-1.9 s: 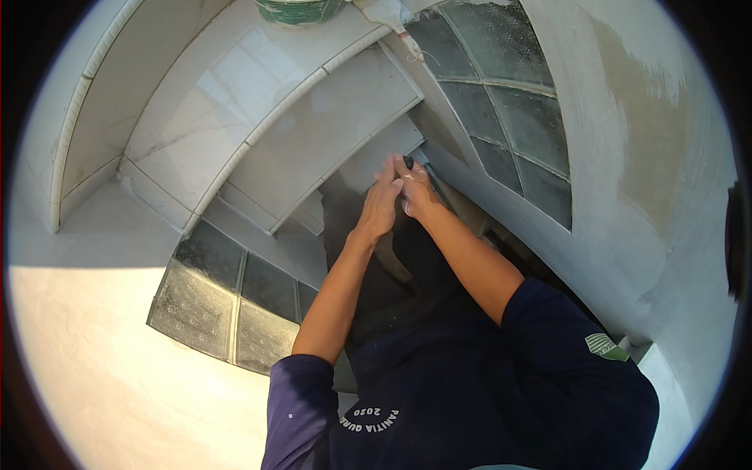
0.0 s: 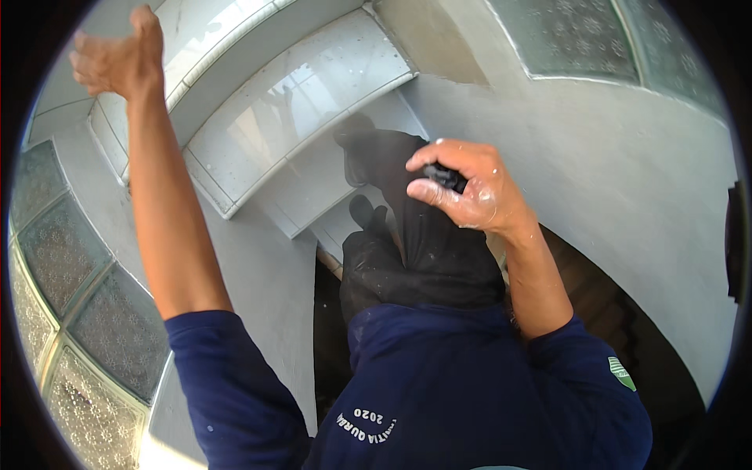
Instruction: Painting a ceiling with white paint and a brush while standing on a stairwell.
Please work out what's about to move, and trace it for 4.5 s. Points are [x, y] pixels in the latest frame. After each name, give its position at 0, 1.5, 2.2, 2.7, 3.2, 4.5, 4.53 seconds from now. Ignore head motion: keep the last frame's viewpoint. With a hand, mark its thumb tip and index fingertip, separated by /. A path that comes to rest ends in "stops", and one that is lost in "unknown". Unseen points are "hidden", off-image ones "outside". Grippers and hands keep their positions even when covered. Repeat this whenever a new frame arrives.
small black device: [444, 177] [606, 366] [652, 373] [665, 377] [665, 378] [660, 385] [660, 384]
left hand: [160, 31]/[107, 42] [569, 291]/[567, 276] [627, 252]/[625, 235] [696, 311]/[695, 308] unknown
right hand: [406, 187]/[416, 164] [611, 362]/[609, 363] [653, 368]/[651, 371] [665, 372]/[665, 377] [666, 373]/[666, 379] [664, 379]/[659, 386] [663, 379]/[659, 385]

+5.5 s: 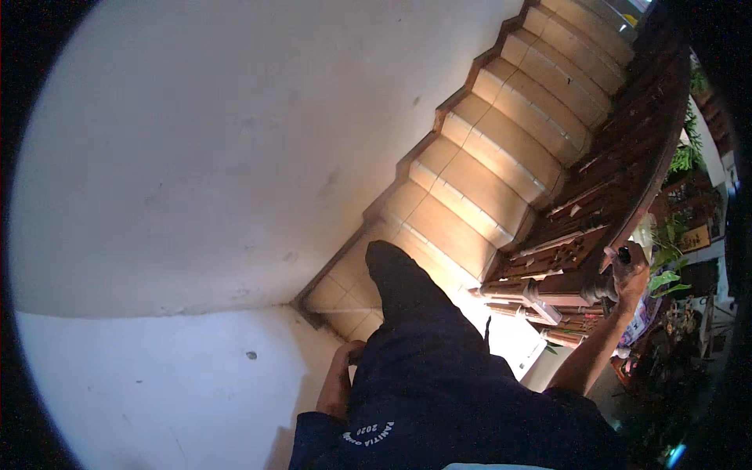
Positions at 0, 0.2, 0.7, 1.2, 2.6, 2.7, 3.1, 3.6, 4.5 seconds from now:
small black device: [624, 255] [614, 251] [609, 262] [607, 258] [609, 265] [605, 260] [610, 258] [607, 257] [596, 283]
left hand: [363, 357]/[364, 362] [367, 352]/[368, 356] [366, 350]/[365, 351] [353, 355]/[355, 349] [370, 357]/[366, 351] [371, 358]/[367, 353] [376, 367]/[383, 359] [368, 362]/[364, 357] [348, 376]/[346, 367]
right hand: [609, 249]/[624, 244] [601, 245]/[616, 239] [596, 255]/[607, 250] [592, 252]/[605, 247] [595, 259]/[606, 255] [594, 254]/[606, 249] [596, 252]/[607, 247] [591, 251]/[602, 243] [580, 279]/[594, 273]

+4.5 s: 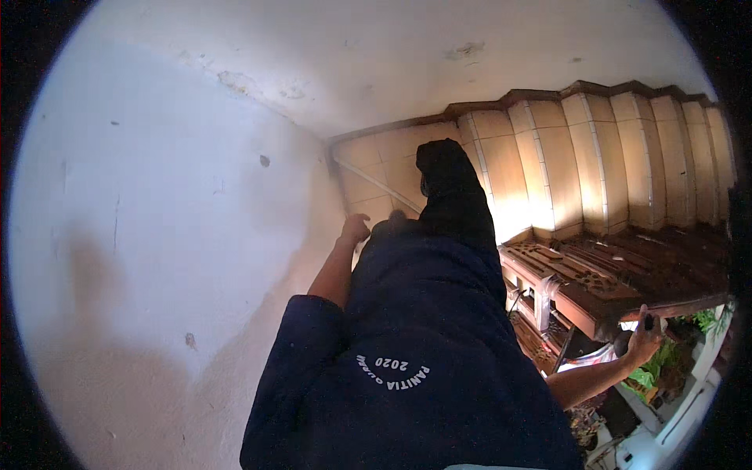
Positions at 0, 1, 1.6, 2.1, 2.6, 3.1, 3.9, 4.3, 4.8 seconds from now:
small black device: [649, 322] [643, 325] [640, 323] [635, 312] [624, 311] [550, 262] [482, 227] [434, 328] [371, 429]
left hand: [366, 229]/[369, 218] [368, 232]/[369, 223] [386, 244]/[383, 252] [386, 254]/[388, 259] [393, 261]/[389, 255] [382, 310]/[385, 308] [388, 356]/[383, 353] [397, 385]/[393, 378] [363, 430]/[368, 419]
right hand: [645, 306]/[649, 313] [639, 307]/[642, 316] [635, 307]/[643, 315] [629, 297]/[637, 306] [618, 296]/[625, 302] [535, 260]/[542, 259] [475, 231]/[475, 219] [434, 330]/[430, 321] [377, 434]/[363, 429]

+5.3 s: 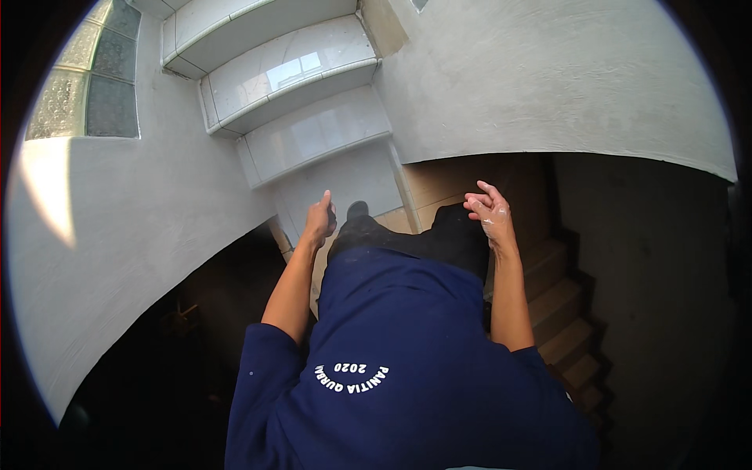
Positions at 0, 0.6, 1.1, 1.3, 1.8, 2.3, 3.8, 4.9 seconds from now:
small black device: [333, 213] [345, 220] [346, 158] [274, 161] [253, 101] [249, 42] hidden hidden
left hand: [328, 190]/[333, 210] [344, 198]/[351, 213] [360, 157]/[361, 146] [279, 154]/[279, 146] [257, 86]/[263, 96] [245, 30]/[250, 30] unknown
right hand: [469, 197]/[476, 181] [459, 210]/[458, 197] [385, 125]/[351, 143] [333, 108]/[320, 126] [310, 24]/[312, 23] [260, 2]/[263, 2] unknown

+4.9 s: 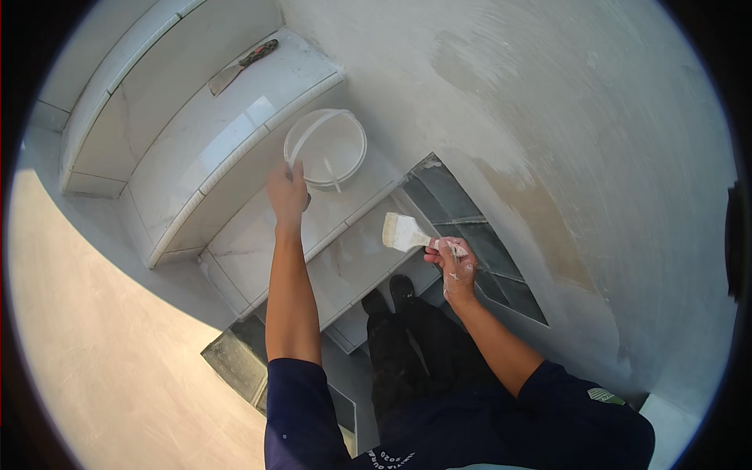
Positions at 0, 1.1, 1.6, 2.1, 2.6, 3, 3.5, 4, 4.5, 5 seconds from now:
small black device: [307, 200] [254, 246] [251, 245] [244, 247] [255, 262] [244, 247] [278, 241] [299, 242] [321, 259] [341, 254]
paint-covered white paintbrush: [421, 239] [338, 180] [301, 179] [294, 185] [322, 206] [312, 185] [342, 202] [492, 200] [562, 303] [590, 353]
green and white paint bucket: [325, 150] [301, 195] [301, 196] [293, 200] [303, 216] [291, 199] [292, 192] [300, 185] [313, 194] [338, 193]
left hand: [298, 163]/[292, 170] [252, 234]/[250, 230] [246, 233]/[241, 229] [241, 233]/[237, 230] [249, 248]/[244, 244] [242, 237]/[233, 231] [256, 217]/[254, 215] [274, 208]/[269, 207] [312, 222]/[314, 229] [342, 226]/[343, 230]
right hand: [443, 239]/[439, 238] [294, 205]/[295, 201] [266, 202]/[271, 198] [254, 201]/[255, 195] [277, 223]/[279, 216] [280, 202]/[283, 200] [331, 200]/[339, 195] [594, 263]/[615, 244] [635, 374]/[647, 373] [633, 393]/[638, 399]

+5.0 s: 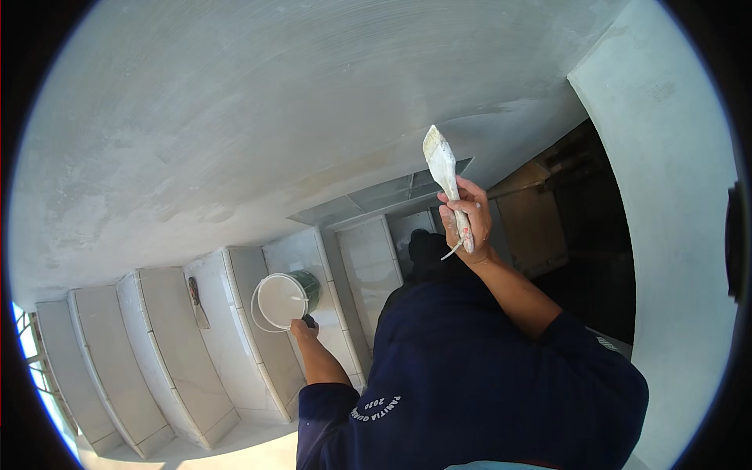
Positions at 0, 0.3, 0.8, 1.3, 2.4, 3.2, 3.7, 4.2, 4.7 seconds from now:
small black device: [309, 321] [303, 317] [308, 306] [318, 326] [338, 324] [341, 344] [343, 332] [342, 324] [356, 327]
paint-covered white paintbrush: [449, 184] [318, 210] [530, 167] [478, 155] [501, 149] [483, 190] [278, 231] [408, 198] [324, 255]
green and white paint bucket: [288, 298] [283, 295] [288, 282] [297, 296] [279, 298] stops
left hand: [293, 314]/[297, 313] [291, 313]/[292, 311] [295, 300]/[297, 299] [311, 317]/[307, 324] [320, 313]/[322, 310] [323, 335]/[324, 332] [325, 323]/[325, 319] [325, 310]/[326, 310] [339, 312]/[342, 314]
right hand: [437, 206]/[448, 201] [331, 241]/[326, 232] [517, 174]/[524, 177] [477, 173]/[486, 170] [478, 156]/[492, 163] [466, 198]/[476, 206] [291, 251]/[287, 246] [397, 217]/[410, 219] [336, 279]/[338, 271]

